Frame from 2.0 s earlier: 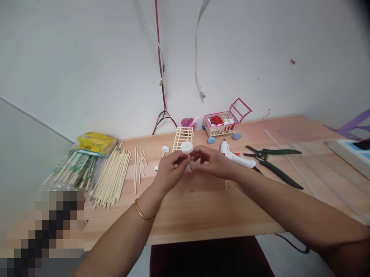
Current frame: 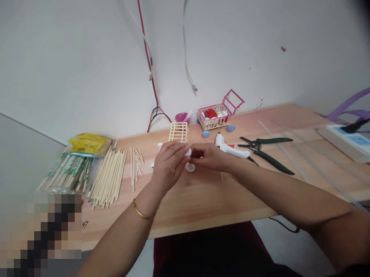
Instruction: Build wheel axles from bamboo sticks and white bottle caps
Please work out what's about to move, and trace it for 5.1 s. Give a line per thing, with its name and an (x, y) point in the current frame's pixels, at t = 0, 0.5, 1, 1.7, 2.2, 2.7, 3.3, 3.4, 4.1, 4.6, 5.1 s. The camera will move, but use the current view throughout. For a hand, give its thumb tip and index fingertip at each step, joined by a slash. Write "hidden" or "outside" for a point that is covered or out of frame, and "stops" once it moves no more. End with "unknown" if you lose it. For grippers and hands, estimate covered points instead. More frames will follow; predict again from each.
right hand: (189, 161)/(189, 160) (195, 171)/(190, 166) stops

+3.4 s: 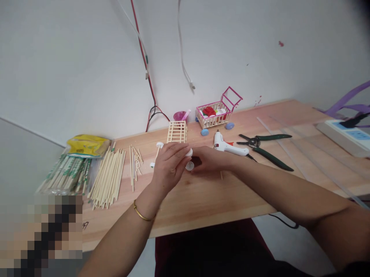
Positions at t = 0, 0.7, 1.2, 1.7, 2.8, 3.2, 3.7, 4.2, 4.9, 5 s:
bamboo axle with two white bottle-cap wheels: (190, 159) (189, 159) (190, 160) (190, 159) (189, 160) (188, 160) (189, 160) (192, 146) (194, 161) (195, 161)
left hand: (189, 158)/(194, 149) (189, 159)/(194, 149) (189, 159)/(194, 149) (189, 159)/(194, 149) (188, 159)/(188, 141) (190, 160)/(190, 144) (191, 161)/(190, 143) (182, 154)/(178, 138) (178, 148)/(183, 146) (180, 148)/(183, 146)
right hand: (194, 169)/(189, 165) (193, 169)/(190, 165) (193, 169)/(190, 165) (193, 169)/(190, 165) (187, 161)/(190, 162) (187, 162)/(191, 162) (187, 161)/(190, 162) (190, 145)/(194, 150) (189, 153)/(192, 163) (189, 153)/(192, 163)

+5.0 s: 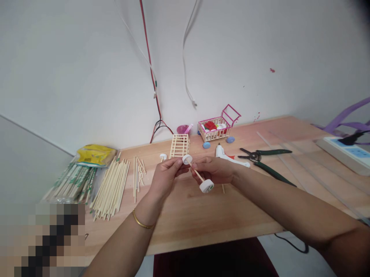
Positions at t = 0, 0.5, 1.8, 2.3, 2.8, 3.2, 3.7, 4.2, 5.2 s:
bamboo axle with two white bottle-cap wheels: (197, 173) (197, 173) (195, 157) (194, 157) (193, 158) (193, 158) (192, 161) (192, 161) (188, 165)
left hand: (183, 160)/(186, 159) (183, 161)/(187, 159) (190, 168)/(190, 162) (196, 177)/(196, 163) (195, 176)/(196, 163) (194, 177)/(195, 163) (194, 177)/(195, 164) (193, 170)/(197, 168) (190, 168)/(190, 174)
right hand: (192, 165)/(195, 175) (192, 167)/(195, 175) (194, 156)/(196, 162) (194, 158)/(197, 164) (193, 161)/(195, 164) (192, 162)/(195, 165) (191, 164)/(195, 167) (190, 162)/(194, 167) (194, 151)/(192, 156)

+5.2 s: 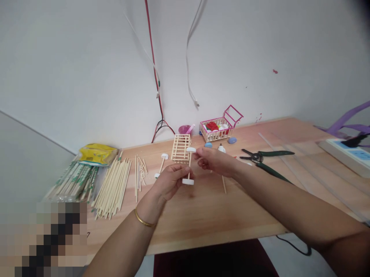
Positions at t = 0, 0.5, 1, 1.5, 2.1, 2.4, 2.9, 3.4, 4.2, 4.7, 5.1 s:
bamboo axle with two white bottle-cap wheels: (190, 165) (192, 170) (192, 172) (192, 172) (193, 171) (189, 165) (194, 167) (197, 174) stops
left hand: (192, 169)/(192, 174) (193, 172)/(192, 177) (193, 173)/(193, 179) (194, 173)/(194, 180) (194, 172)/(193, 179) (191, 168)/(192, 174) (193, 169)/(196, 173) (190, 165)/(187, 156) (190, 166)/(191, 161) (191, 166)/(191, 162) (190, 166)/(189, 158)
right hand: (196, 152)/(194, 157) (200, 151)/(190, 149) (199, 156)/(189, 152) (198, 156)/(189, 153) (200, 151)/(191, 145) (196, 156)/(195, 163) (193, 165)/(198, 170) (193, 170)/(198, 176) (194, 170)/(198, 176) (194, 170)/(199, 176) (194, 169)/(199, 173)

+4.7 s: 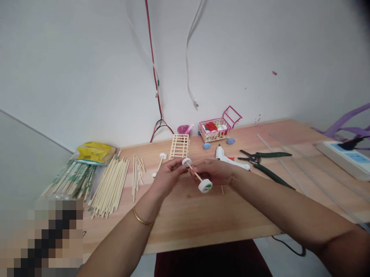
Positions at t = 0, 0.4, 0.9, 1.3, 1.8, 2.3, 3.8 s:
bamboo axle with two white bottle-cap wheels: (196, 174) (197, 172) (195, 157) (195, 159) (200, 186) (197, 189) (198, 177)
left hand: (189, 166)/(189, 162) (188, 166)/(187, 157) (191, 170)/(191, 165) (190, 167)/(191, 168) (180, 160)/(180, 163) (185, 164)/(184, 166) (187, 172)/(189, 164)
right hand: (192, 170)/(196, 176) (192, 169)/(197, 173) (193, 154)/(199, 162) (192, 157)/(198, 165) (199, 186)/(207, 188) (196, 188)/(205, 189) (201, 180)/(204, 182)

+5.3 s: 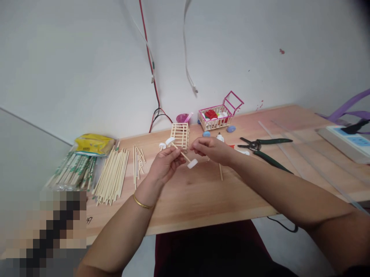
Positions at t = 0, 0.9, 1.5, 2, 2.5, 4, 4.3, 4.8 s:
bamboo axle with two white bottle-cap wheels: (182, 152) (172, 146) (168, 144) (182, 154) (189, 159) stops
left hand: (181, 150)/(182, 151) (172, 145)/(172, 147) (169, 143)/(169, 144) (183, 152)/(183, 154) (190, 159)/(190, 157) (182, 154)/(182, 145) (182, 154)/(182, 145) (180, 150)/(179, 144)
right hand: (192, 146)/(192, 153) (191, 155)/(193, 159) (196, 148)/(201, 149) (192, 152)/(196, 152) (190, 164)/(195, 158) (193, 166)/(193, 163) (193, 166)/(193, 162) (192, 163)/(193, 160)

